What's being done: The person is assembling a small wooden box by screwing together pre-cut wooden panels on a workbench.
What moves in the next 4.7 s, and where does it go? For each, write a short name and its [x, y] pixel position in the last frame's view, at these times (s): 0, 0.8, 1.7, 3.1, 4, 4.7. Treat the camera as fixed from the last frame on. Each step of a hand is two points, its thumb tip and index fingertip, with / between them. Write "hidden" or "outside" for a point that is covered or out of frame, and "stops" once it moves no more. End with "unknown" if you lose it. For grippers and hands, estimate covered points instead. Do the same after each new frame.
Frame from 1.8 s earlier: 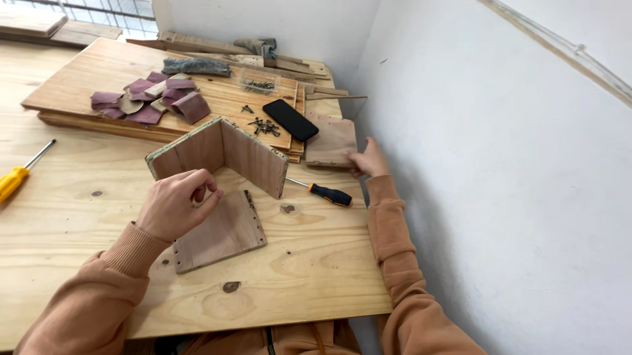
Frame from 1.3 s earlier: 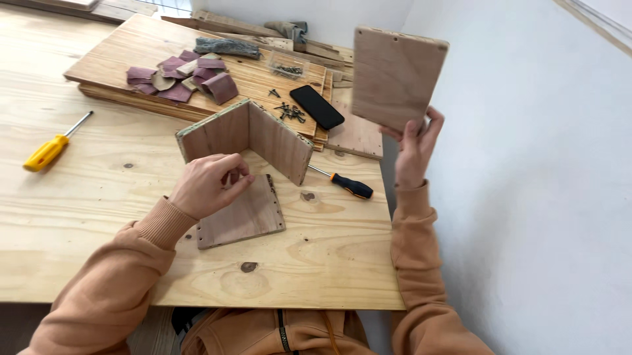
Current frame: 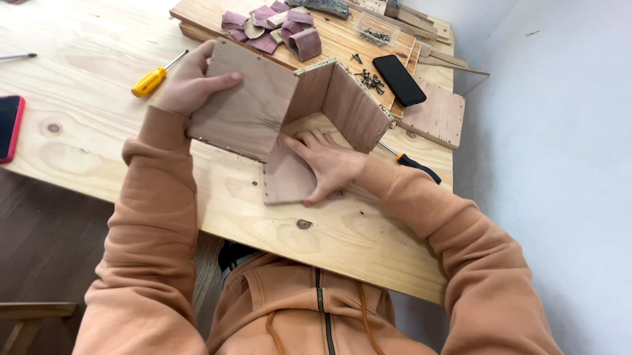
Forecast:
greyish plywood panel with drilled holes: [244, 101] [201, 104] [206, 119] [231, 119] stops
pinkish plywood panel with drilled holes: [296, 175] [369, 157] [332, 181] [340, 159] [313, 128] [298, 155]
left hand: [242, 78]/[239, 52] [196, 74]/[193, 53] [202, 99]/[178, 87] [329, 165]/[338, 155] [288, 138]/[285, 111] [288, 143]/[280, 125]
right hand: [307, 206]/[289, 138] [413, 183]/[345, 125] [354, 159]/[342, 149] [380, 164]/[370, 145] [388, 121]/[376, 106] [364, 139]/[369, 108]

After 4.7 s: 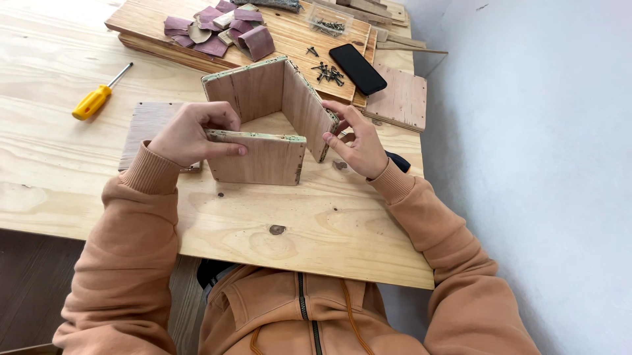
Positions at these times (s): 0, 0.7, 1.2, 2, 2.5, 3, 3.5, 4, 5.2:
L-shaped pair of joined plywood panels: [284, 88] [286, 89] [333, 139] [416, 161] [427, 158] [429, 169] [396, 170] [316, 118] [284, 126]
pinkish plywood panel with drilled holes: [257, 159] [242, 177] [237, 184] [241, 180] [240, 176] [223, 141] [219, 133] stops
black and orange screwdriver: [394, 160] [394, 160] [394, 160] [394, 160] [394, 160] [394, 160] [394, 160] hidden [374, 156]
left hand: [245, 148]/[234, 130] [231, 160]/[235, 146] [227, 167]/[235, 154] [230, 162]/[235, 148] [236, 150]/[238, 141] [207, 111]/[209, 108] [229, 104]/[229, 95] [293, 109]/[307, 90] [296, 136]/[295, 88]
right hand: [324, 133]/[324, 100] [337, 117]/[336, 107] [374, 96]/[380, 95] [377, 109]/[357, 120] [375, 111]/[360, 126] [372, 114]/[364, 119] [389, 99]/[362, 113] [398, 94]/[380, 95] [377, 175]/[383, 154]

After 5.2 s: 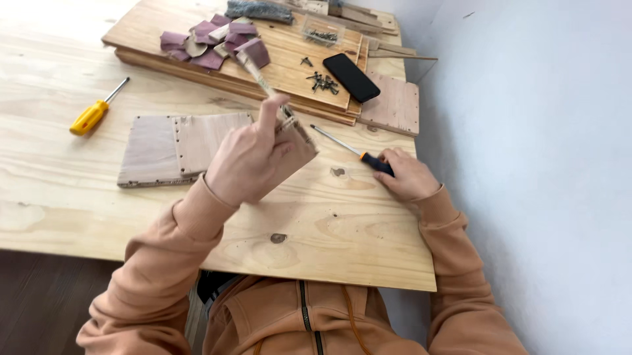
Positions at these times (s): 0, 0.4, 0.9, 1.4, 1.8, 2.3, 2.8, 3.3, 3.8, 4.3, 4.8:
L-shaped pair of joined plywood panels: [281, 133] [280, 124] [261, 122] [265, 151] stops
pinkish plywood panel with drilled holes: [213, 144] [213, 144] [188, 162] [179, 158] stops
black and orange screwdriver: [370, 161] [375, 186] [389, 181] [372, 171] [369, 168] [371, 167] [373, 166] [375, 165] [373, 168] stops
left hand: [293, 143]/[291, 95] [287, 147]/[291, 127] [272, 153]/[275, 133] [276, 148]/[276, 116] [266, 151]/[279, 110] [271, 146]/[279, 113] [279, 140]/[277, 117] [278, 141]/[277, 117] stops
right hand: [374, 179]/[379, 158] [383, 187]/[375, 186] [403, 182]/[393, 178] [381, 170]/[373, 165] [380, 166]/[371, 165] [393, 168]/[389, 162] [397, 173]/[407, 162] [397, 175]/[415, 165] [398, 171]/[403, 166] [388, 180]/[403, 179] [393, 177]/[397, 164]

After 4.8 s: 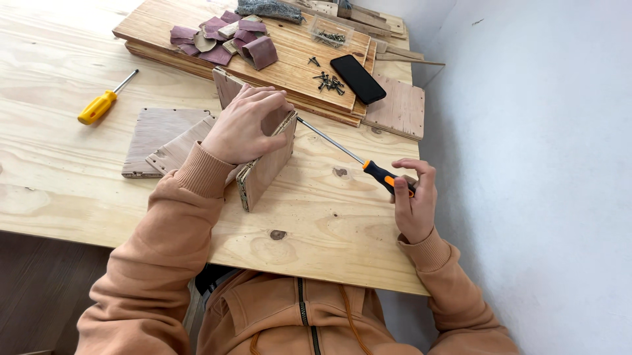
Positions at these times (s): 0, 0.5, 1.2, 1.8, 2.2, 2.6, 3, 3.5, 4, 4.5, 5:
black and orange screwdriver: [379, 174] [385, 167] [385, 168] [387, 166] [388, 164] [385, 167] stops
right hand: [401, 179]/[405, 166] [398, 181]/[407, 180] [404, 183]/[409, 176] [405, 180]/[412, 176] [407, 178]/[412, 175] [399, 179]/[412, 174] [405, 177]/[410, 168] [410, 176]/[416, 169] [400, 180]/[414, 173] [414, 180]/[411, 171] [399, 180]/[414, 169]

